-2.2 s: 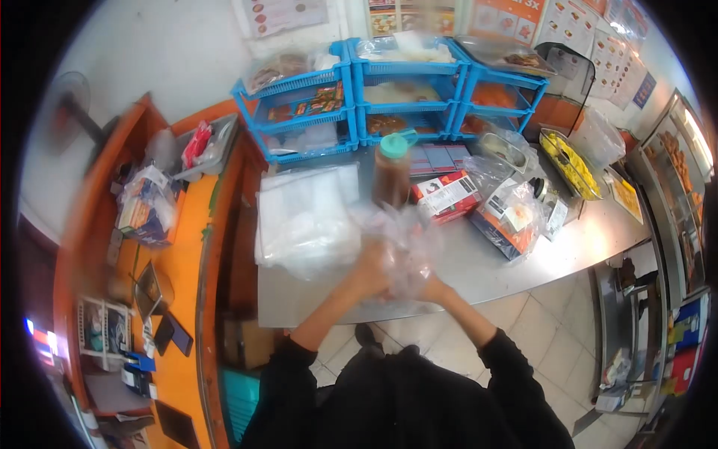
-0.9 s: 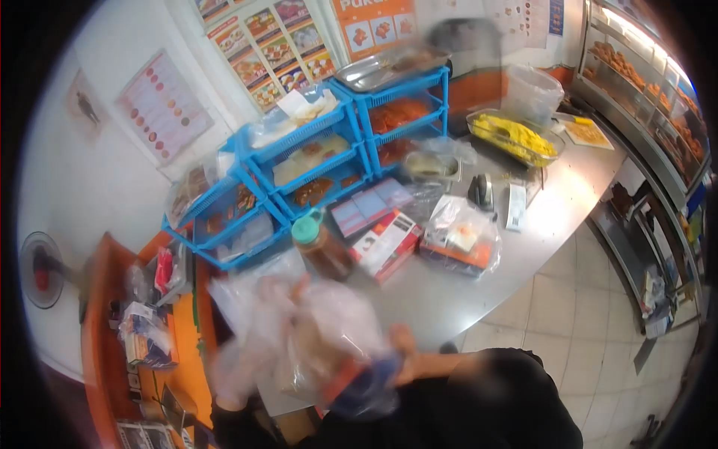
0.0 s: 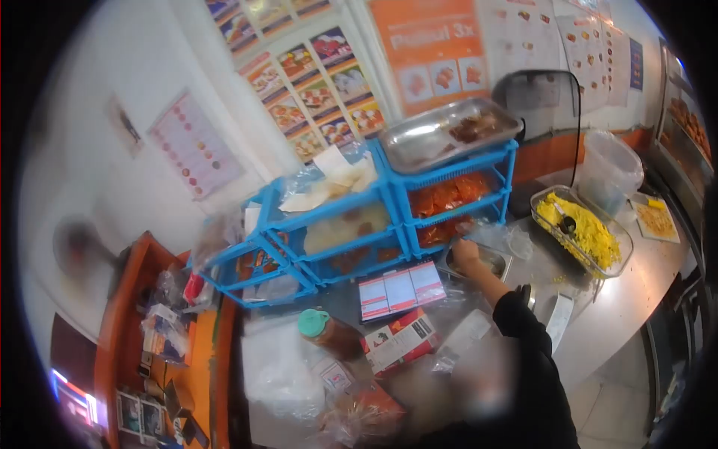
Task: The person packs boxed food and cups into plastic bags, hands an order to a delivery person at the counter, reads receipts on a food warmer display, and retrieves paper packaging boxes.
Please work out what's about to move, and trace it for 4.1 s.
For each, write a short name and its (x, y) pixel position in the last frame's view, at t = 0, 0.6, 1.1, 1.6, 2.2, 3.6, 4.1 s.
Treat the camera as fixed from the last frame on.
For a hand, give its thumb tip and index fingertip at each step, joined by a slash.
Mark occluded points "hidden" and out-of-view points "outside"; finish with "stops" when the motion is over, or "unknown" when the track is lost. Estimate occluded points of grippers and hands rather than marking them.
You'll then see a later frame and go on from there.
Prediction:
clear plastic bag with boxed food: hidden hidden (332, 434) (339, 437) (339, 433) (340, 428) (354, 433)
right hand: (454, 252)/(454, 250) (459, 234)/(461, 233) (354, 437)/(342, 434) (376, 433)/(370, 425) (341, 446)/(335, 442) (347, 430)/(357, 419) (454, 398)/(459, 395)

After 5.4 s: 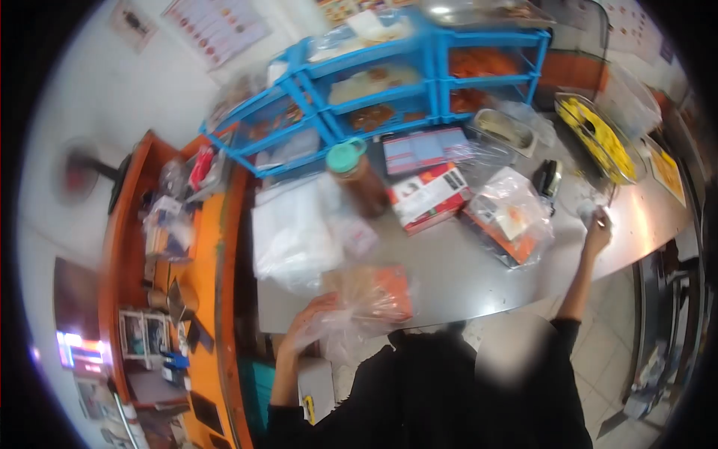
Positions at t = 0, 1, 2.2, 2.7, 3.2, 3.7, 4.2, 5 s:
clear plastic bag with boxed food: (365, 299) (386, 296) (369, 300) (350, 308) (356, 305) (368, 288) (369, 299) (354, 304)
short white order receipt: (591, 211) (365, 305) (369, 301) (373, 301) (379, 300) (370, 290) (377, 295) (382, 288)
left hand: (335, 322)/(341, 314) (377, 325)/(371, 299) (368, 319)/(361, 295) (365, 321)/(359, 297) (365, 321)/(358, 298) (372, 305)/(365, 287) (386, 330)/(372, 327) (342, 339)/(319, 329)
right hand: (595, 209)/(599, 204) (554, 194)/(550, 203) (549, 225)/(549, 220) (360, 282)/(356, 274) (356, 264)/(351, 252) (571, 188)/(568, 195) (555, 223)/(554, 224) (383, 320)/(386, 328)

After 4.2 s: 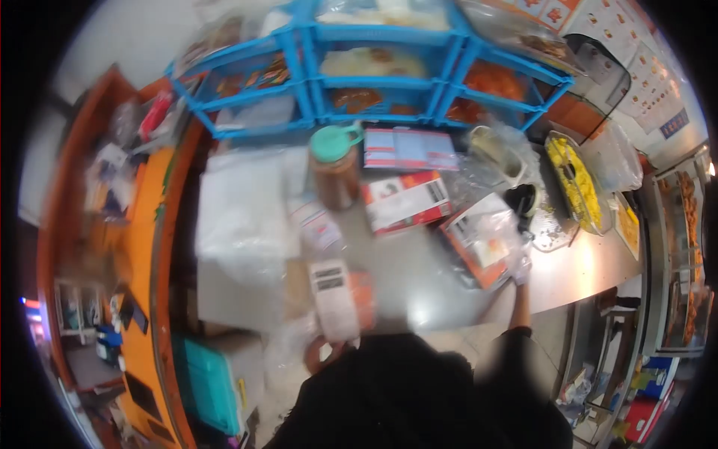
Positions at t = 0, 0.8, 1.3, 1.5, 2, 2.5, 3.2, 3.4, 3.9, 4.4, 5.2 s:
clear plastic bag with boxed food: (328, 303) (322, 302) (325, 281) (327, 284) (327, 286) (327, 285) (327, 288) (326, 288) (327, 287) (310, 282) (225, 261)
short white order receipt: (334, 299) (342, 301) (341, 279) (339, 281) (331, 291) (328, 290) (328, 292) (329, 291) (329, 290) (317, 267) (189, 222)
left hand: (344, 339)/(329, 334) (304, 352)/(278, 339) (295, 294)/(301, 295) (307, 304)/(307, 299) (310, 310)/(312, 311) (307, 305)/(308, 305) (307, 312)/(308, 312) stops
right hand: (518, 251)/(516, 251) (341, 328)/(341, 334) (376, 318)/(380, 312) (409, 181)/(406, 176) (421, 156)/(420, 153) (406, 148)/(402, 140) (400, 150)/(396, 149) (401, 147)/(398, 146) (407, 136)/(401, 137) (356, 284)/(330, 253) (145, 270)/(171, 266)

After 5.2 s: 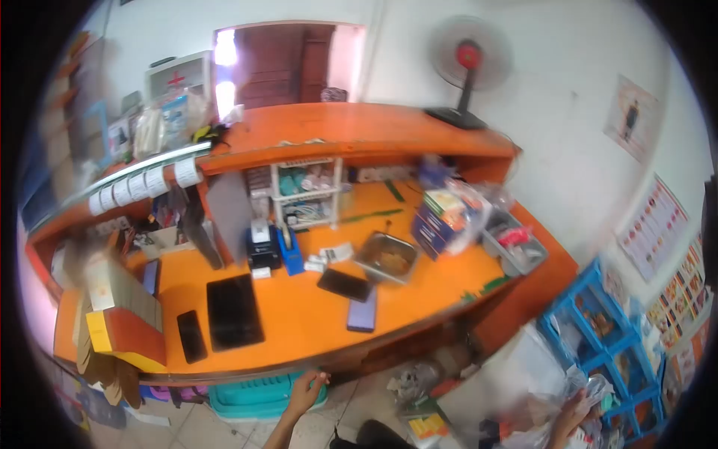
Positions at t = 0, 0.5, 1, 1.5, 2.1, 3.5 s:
clear plastic bag with boxed food: (561, 413) (467, 267) (469, 262) (464, 252) (470, 254) (468, 281)
short white order receipt: (595, 390) (453, 216) (436, 190) (427, 178) (315, 79) (315, 79)
long printed receipt strip: (260, 229) (264, 218) (267, 186) (319, 214) (342, 245) (272, 215)
left hand: (323, 371)/(326, 375) (264, 232)/(249, 226) (258, 215)/(257, 214) (332, 257)/(327, 252) (284, 238)/(282, 233) (262, 231)/(249, 221)
right hand: (579, 387)/(570, 395) (471, 249)/(476, 254) (468, 244)/(478, 246) (430, 241)/(440, 234) (355, 298)/(351, 297) (489, 260)/(493, 266)

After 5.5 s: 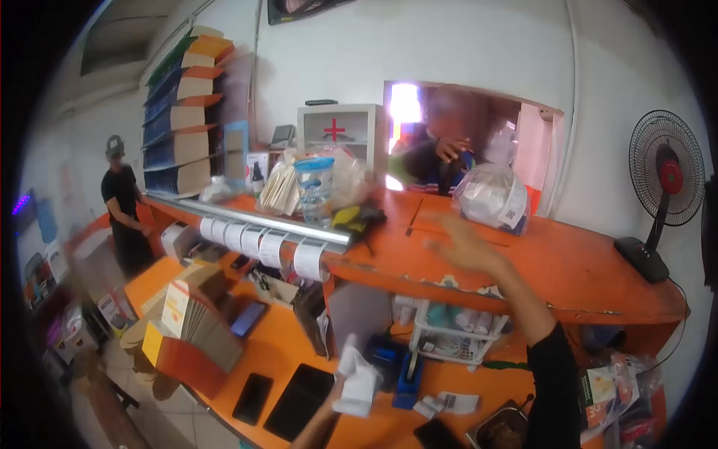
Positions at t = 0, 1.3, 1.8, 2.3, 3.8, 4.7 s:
long printed receipt strip: (357, 379) (396, 366) (415, 410) (437, 419) (428, 420) (354, 438)
left hand: (364, 378)/(373, 378) (330, 299)/(329, 274) (325, 313)/(324, 288) (399, 393)/(397, 389) (434, 391)/(428, 395) (338, 426)/(331, 420)
right hand: (427, 244)/(428, 209) (471, 413)/(467, 411) (492, 429)/(492, 428) (498, 426)/(501, 424) (454, 423)/(461, 412) (401, 431)/(404, 424)

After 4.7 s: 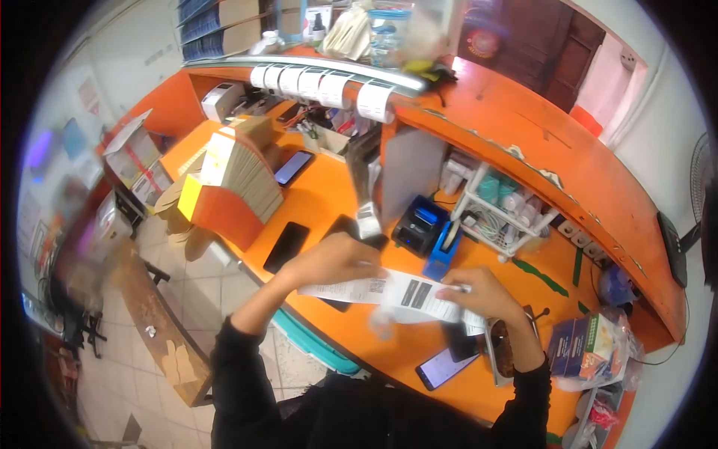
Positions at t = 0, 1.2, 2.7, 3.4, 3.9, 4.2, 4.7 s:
long printed receipt strip: (393, 292) (333, 235) (325, 189) (349, 118) (349, 100) (350, 102) (343, 96)
curled piece of printed receipt: hidden hidden (375, 251) (338, 213) (373, 210) (384, 175) (375, 108)
left hand: (382, 274)/(375, 268) (327, 190)/(333, 180) (287, 172)/(297, 164) (362, 69)/(381, 56) (356, 85)/(360, 78) (355, 88)/(360, 76) (356, 80)/(358, 65)
right hand: (439, 295)/(442, 288) (346, 265)/(347, 270) (382, 201)/(384, 198) (343, 180)/(343, 182) (388, 175)/(384, 175) (396, 138)/(407, 140) (395, 96)/(393, 83)

